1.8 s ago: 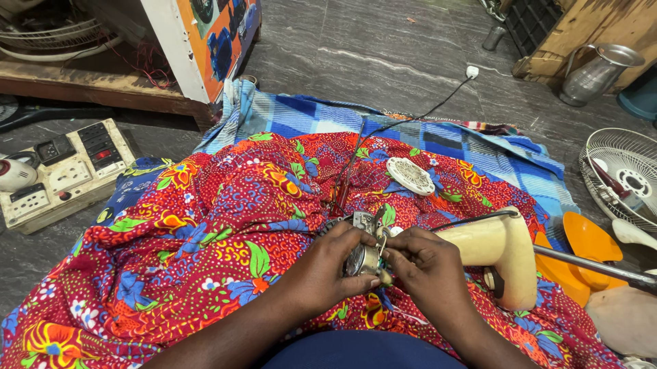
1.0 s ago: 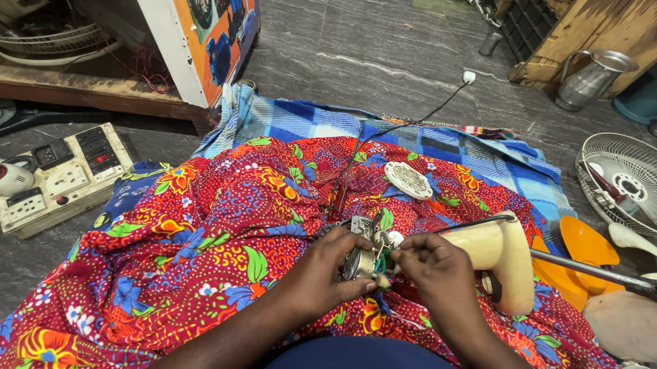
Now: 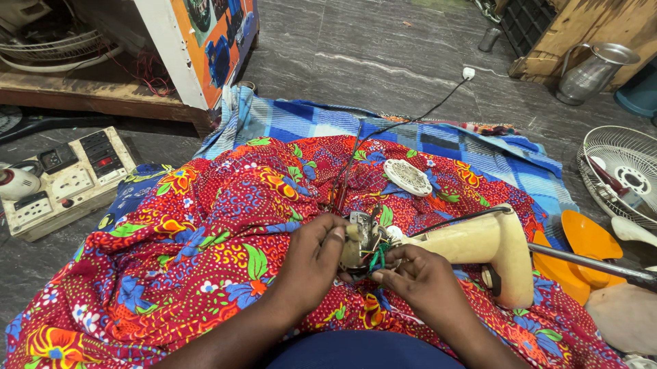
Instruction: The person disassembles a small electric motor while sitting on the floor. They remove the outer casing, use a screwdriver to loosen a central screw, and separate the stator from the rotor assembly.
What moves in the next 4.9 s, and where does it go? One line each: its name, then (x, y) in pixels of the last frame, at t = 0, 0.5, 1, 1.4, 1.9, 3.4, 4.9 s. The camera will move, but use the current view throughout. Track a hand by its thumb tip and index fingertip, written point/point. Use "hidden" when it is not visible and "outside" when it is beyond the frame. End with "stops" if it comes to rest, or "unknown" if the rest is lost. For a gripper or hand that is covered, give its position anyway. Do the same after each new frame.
small round silver motor: (351, 248) (391, 307) (399, 293) (405, 282) stops
left hand: (344, 229)/(355, 237) (401, 288)/(405, 285) (434, 317)/(449, 306) (383, 270)/(384, 256) (370, 266)/(367, 213) (367, 273)/(358, 207) (363, 273)/(364, 206)
right hand: (381, 275)/(384, 266) (415, 253)/(408, 255) (418, 230)/(415, 229) (420, 249)/(415, 253) (420, 255)/(415, 262) (398, 237)/(393, 243) (416, 236)/(413, 232)

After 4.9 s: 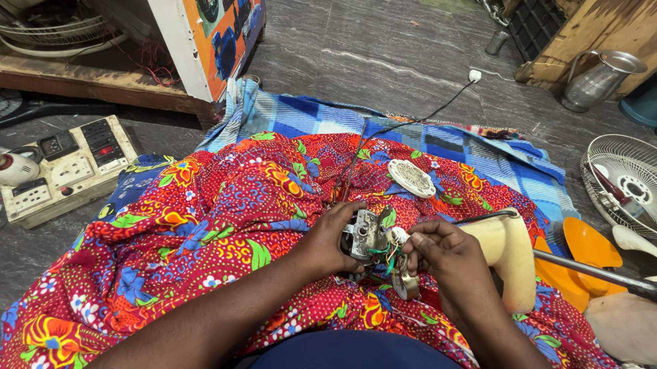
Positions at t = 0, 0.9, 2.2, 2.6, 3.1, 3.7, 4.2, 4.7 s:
small round silver motor: (404, 283) (404, 283) (404, 283) (400, 279) (454, 236) (441, 245) stops
left hand: (361, 272)/(365, 205) (360, 273)/(362, 205) (365, 258)/(360, 240) (362, 257)/(358, 246) (365, 269)/(361, 255) (366, 274)/(388, 282) (364, 249)/(368, 215) (368, 266)/(351, 202)
right hand: (416, 237)/(413, 233) (425, 237)/(420, 230) (450, 272)/(441, 263) (387, 292)/(405, 288) (444, 234)/(457, 228) (430, 243)/(444, 253) (435, 244)/(447, 251) (433, 258)/(448, 262)

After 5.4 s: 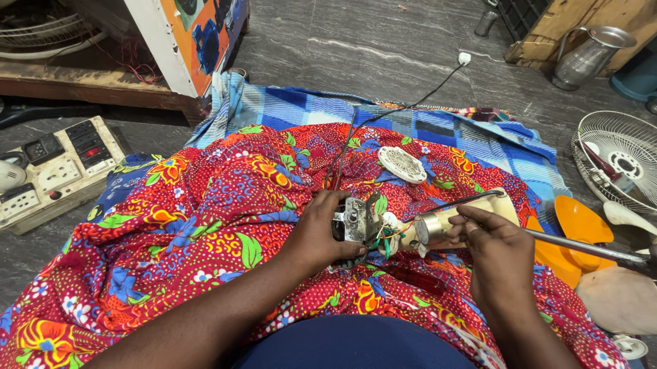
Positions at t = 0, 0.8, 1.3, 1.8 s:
right hand: (468, 224)/(460, 207) (465, 199)/(460, 201) (427, 181)/(417, 174) (414, 171)/(409, 168)

